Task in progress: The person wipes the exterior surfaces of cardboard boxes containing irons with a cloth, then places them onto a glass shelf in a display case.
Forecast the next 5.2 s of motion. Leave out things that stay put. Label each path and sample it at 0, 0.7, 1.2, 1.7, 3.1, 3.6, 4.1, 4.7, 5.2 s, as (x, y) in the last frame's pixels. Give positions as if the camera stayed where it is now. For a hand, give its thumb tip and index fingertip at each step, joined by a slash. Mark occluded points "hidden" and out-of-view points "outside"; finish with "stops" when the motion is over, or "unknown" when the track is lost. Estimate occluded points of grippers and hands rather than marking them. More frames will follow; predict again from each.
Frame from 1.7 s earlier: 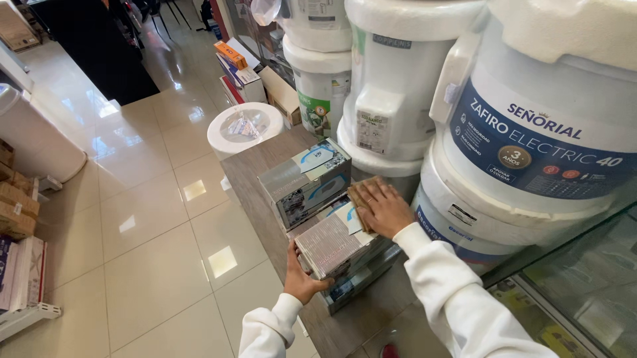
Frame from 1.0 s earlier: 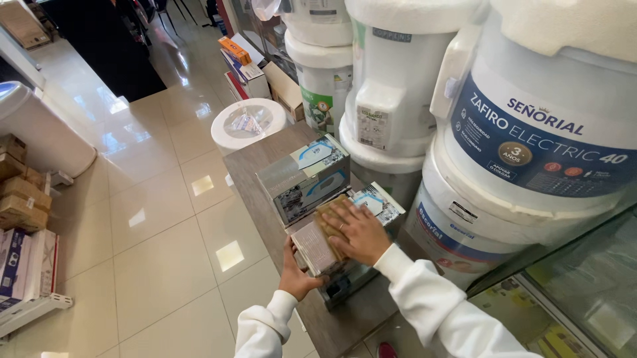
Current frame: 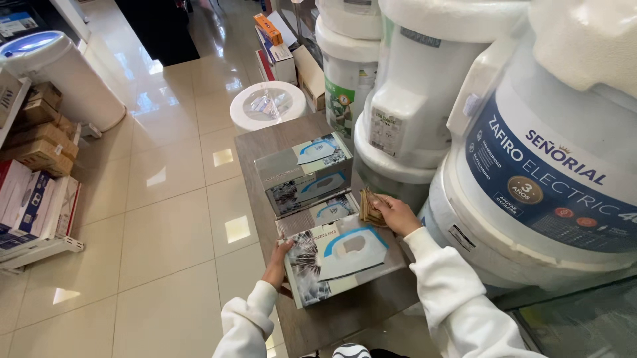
grey and cream iron box: (340, 258) (326, 250) (332, 246) (337, 246) (338, 244) (326, 250) (332, 250) (337, 243) (340, 243)
folded brown cloth: (371, 208) (372, 232) (323, 218) (293, 244) (289, 244) (353, 224) (384, 224) (395, 263) (395, 255)
left hand: (297, 237)/(284, 232) (304, 292)/(271, 235) (305, 293)/(273, 238) (303, 275)/(286, 238) (303, 282)/(274, 241) (303, 295)/(271, 238) (294, 276)/(273, 242) (352, 279)/(340, 216) (366, 268)/(369, 214)
right hand: (369, 200)/(373, 195) (365, 240)/(371, 216) (292, 239)/(305, 208) (267, 296)/(270, 253) (266, 299)/(269, 252) (329, 265)/(334, 223) (373, 226)/(374, 221) (382, 227)/(384, 236) (399, 242)/(388, 235)

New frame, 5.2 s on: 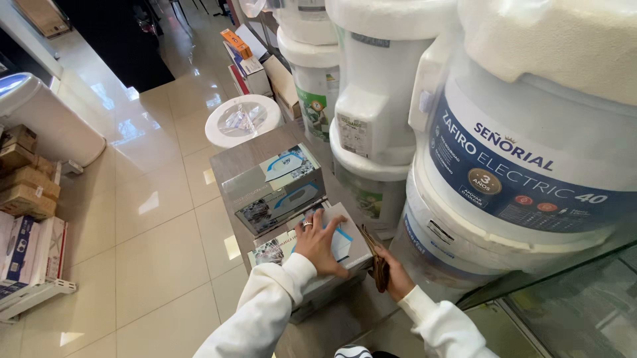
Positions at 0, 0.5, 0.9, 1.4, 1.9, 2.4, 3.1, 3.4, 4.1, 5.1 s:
grey and cream iron box: (318, 254) (319, 228) (288, 242) (300, 230) (301, 244) (301, 235) (309, 252) (294, 260) (305, 263) (310, 260)
folded brown cloth: (376, 259) (350, 223) (312, 245) (266, 247) (314, 213) (286, 257) (357, 305) (349, 307) (360, 287) (275, 249)
left hand: (346, 277)/(344, 220) (334, 274)/(300, 220) (304, 292)/(266, 239) (307, 291)/(271, 236) (309, 290)/(273, 236) (307, 295)/(269, 234) (342, 247)/(312, 201) (312, 271)/(275, 214) (257, 286)/(238, 256) (241, 273)/(256, 267)
right hand: (377, 245)/(368, 238) (337, 257)/(344, 211) (320, 279)/(294, 241) (278, 278)/(251, 251) (318, 240)/(304, 210) (298, 291)/(274, 263) (370, 297)/(354, 289) (364, 295)/(349, 289) (368, 288)/(363, 254) (264, 277)/(256, 248)

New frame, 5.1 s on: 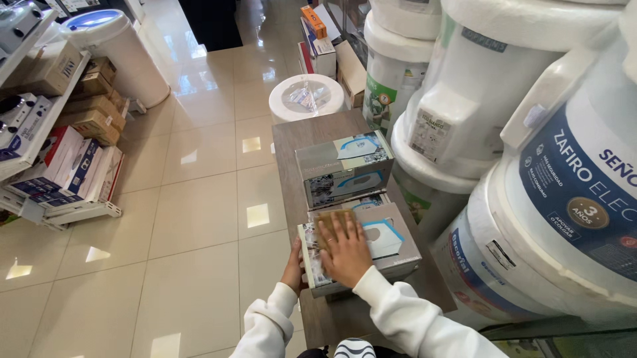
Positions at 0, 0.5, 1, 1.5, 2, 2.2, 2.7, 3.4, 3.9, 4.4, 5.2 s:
folded brown cloth: (336, 227) (350, 226) (399, 238) (324, 259) (415, 254) (417, 262) (433, 240) (412, 216) (394, 212) (324, 228) (408, 217)
left hand: (297, 240)/(307, 239) (298, 241)/(313, 243) (297, 241)/(309, 236) (293, 243)/(295, 234) (309, 288)/(296, 240) (314, 298)/(289, 237) (305, 263)/(299, 239) (299, 239)/(312, 245) (300, 237)/(321, 245) (300, 241)/(317, 247) (299, 235)/(311, 241)
right hand: (319, 250)/(320, 220) (336, 248)/(334, 220) (377, 257)/(381, 230) (312, 295)/(303, 260) (408, 276)/(415, 239) (413, 274)/(417, 241) (432, 252)/(426, 223) (410, 226)/(414, 203) (374, 230)/(377, 204) (317, 263)/(307, 231) (412, 219)/(407, 218)

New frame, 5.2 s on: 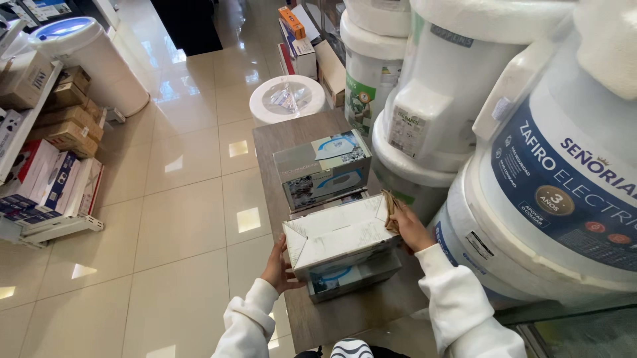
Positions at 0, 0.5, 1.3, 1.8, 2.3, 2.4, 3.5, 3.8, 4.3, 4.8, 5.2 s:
folded brown cloth: (389, 212) (406, 242) (404, 220) (375, 213) (295, 248) (313, 236) (398, 236) (394, 215) (402, 247) (351, 225) (356, 220)
left hand: (281, 236)/(295, 242) (286, 228)/(288, 236) (316, 250)/(291, 211) (315, 280)/(279, 230) (316, 283)/(277, 231) (316, 284)/(278, 231) (314, 283)/(282, 231) (315, 282)/(281, 232) (311, 277)/(280, 225) (339, 245)/(314, 200) (393, 244)/(386, 212)
right hand: (393, 213)/(389, 212) (395, 216)/(388, 213) (401, 221)/(407, 199) (364, 223)/(370, 204) (289, 265)/(286, 238) (302, 256)/(299, 229) (404, 221)/(388, 222) (412, 201)/(385, 199) (399, 220)/(388, 215) (357, 242)/(351, 221) (388, 255)/(377, 201)

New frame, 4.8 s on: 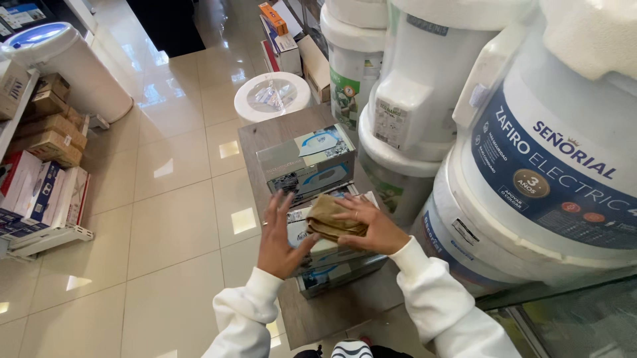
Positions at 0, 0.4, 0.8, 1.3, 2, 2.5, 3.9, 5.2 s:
grey and cream iron box: (333, 239) (319, 237) (333, 229) (330, 232) (332, 230) (321, 232) (378, 255) outside
folded brown cloth: (333, 218) (340, 213) (281, 227) (266, 239) (274, 228) (349, 209) (302, 222) hidden
left hand: (322, 238)/(295, 196) (377, 234)/(369, 203) (324, 241)/(314, 233) (260, 234)/(258, 211) (291, 228)/(263, 206) (395, 229)/(361, 192) (307, 236)/(311, 215) outside
right hand: (341, 235)/(334, 214) (373, 245)/(360, 193) (370, 247)/(358, 199) (368, 247)/(358, 200) (369, 245)/(360, 194) (363, 241)/(374, 182) (419, 285)/(434, 228) outside

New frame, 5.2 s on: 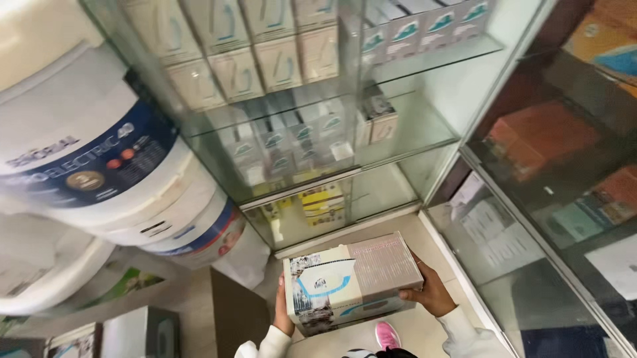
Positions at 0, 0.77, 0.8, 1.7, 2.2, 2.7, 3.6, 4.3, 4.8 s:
grey and cream iron box: (352, 282) (452, 191) (452, 189) (415, 139) (419, 115) (407, 110) (397, 113) (402, 131) hidden
left hand: (281, 278)/(294, 262) (411, 212)/(401, 200) (410, 209)/(400, 198) (406, 157)/(394, 151) (418, 138)/(398, 132) (381, 133)/(371, 118) (390, 162)/(374, 150) (360, 220)/(342, 223) (261, 340)/(251, 352)
right hand: (399, 293)/(401, 247) (493, 172)/(486, 162) (491, 168)/(484, 158) (436, 110)/(427, 114) (426, 126)/(428, 115) (412, 112)/(414, 104) (400, 114)/(410, 115) (370, 200)/(373, 203) (296, 275)/(296, 275)

